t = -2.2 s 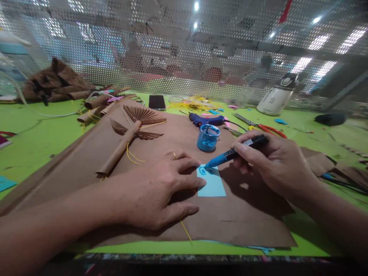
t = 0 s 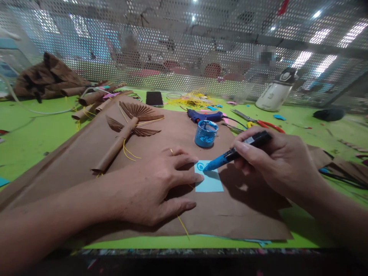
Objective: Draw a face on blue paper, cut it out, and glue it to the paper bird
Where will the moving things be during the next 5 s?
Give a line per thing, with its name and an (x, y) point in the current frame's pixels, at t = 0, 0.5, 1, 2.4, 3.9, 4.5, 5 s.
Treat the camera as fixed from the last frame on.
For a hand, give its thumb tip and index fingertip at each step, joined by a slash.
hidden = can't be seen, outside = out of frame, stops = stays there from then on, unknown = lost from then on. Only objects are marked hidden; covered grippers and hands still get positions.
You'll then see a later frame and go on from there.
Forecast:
blue and black paint marker: (236, 152) (237, 151) (240, 148) (236, 105) (235, 147) (236, 149) (237, 149)
right hand: (232, 143)/(237, 152) (233, 143)/(237, 152) (236, 138)/(239, 148) (236, 93)/(239, 106) (233, 137)/(234, 144) (231, 139)/(234, 147) (234, 137)/(236, 145)

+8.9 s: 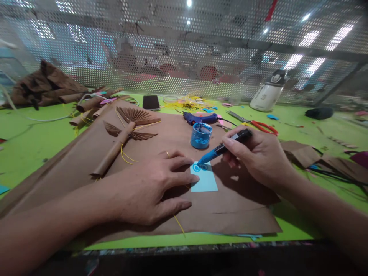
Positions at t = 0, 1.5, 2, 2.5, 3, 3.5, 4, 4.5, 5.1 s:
blue and black paint marker: (225, 148) (222, 112) (228, 109) (244, 129) (233, 143) (229, 147) (228, 147) (228, 147) (231, 146)
right hand: (223, 139)/(224, 149) (220, 99)/(227, 113) (228, 98)/(231, 113) (251, 113)/(250, 127) (232, 131)/(236, 145) (226, 135)/(232, 151) (226, 136)/(230, 149) (227, 136)/(231, 144) (229, 135)/(233, 144)

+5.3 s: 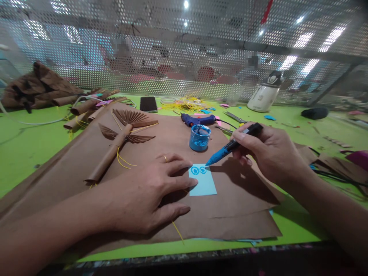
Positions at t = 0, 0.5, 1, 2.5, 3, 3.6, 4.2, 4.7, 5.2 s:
blue and black paint marker: (233, 145) (230, 148) (232, 147) (233, 150) (233, 151) (234, 152) (234, 152) (238, 145) (236, 109)
right hand: (231, 135)/(236, 146) (227, 138)/(232, 146) (229, 135)/(234, 146) (229, 138)/(235, 152) (229, 140)/(235, 155) (229, 142)/(234, 153) (230, 143)/(236, 155) (238, 133)/(242, 141) (239, 95)/(241, 107)

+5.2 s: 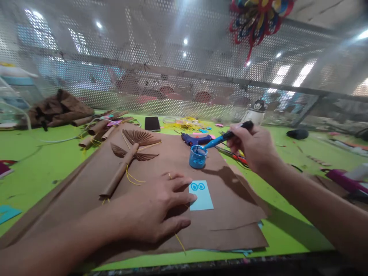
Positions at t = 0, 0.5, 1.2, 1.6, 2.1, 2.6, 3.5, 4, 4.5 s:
blue and black paint marker: (228, 136) (211, 142) (235, 151) (229, 167) (226, 171) (228, 168) (223, 169) stops
right hand: (229, 127)/(232, 135) (207, 134)/(214, 143) (236, 140)/(239, 151) (227, 157)/(231, 162) (223, 160)/(227, 168) (227, 158)/(231, 163) (222, 160)/(225, 165) stops

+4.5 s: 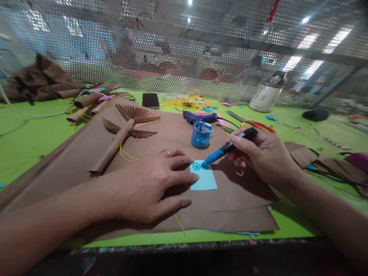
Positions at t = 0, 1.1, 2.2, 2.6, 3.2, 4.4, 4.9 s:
blue and black paint marker: (229, 148) (234, 146) (239, 141) (252, 127) (227, 109) (246, 102) (237, 141)
right hand: (228, 137)/(231, 145) (232, 135)/(235, 140) (242, 129)/(245, 135) (261, 114)/(261, 122) (226, 95)/(233, 109) (249, 89)/(252, 101) (240, 128)/(236, 137)

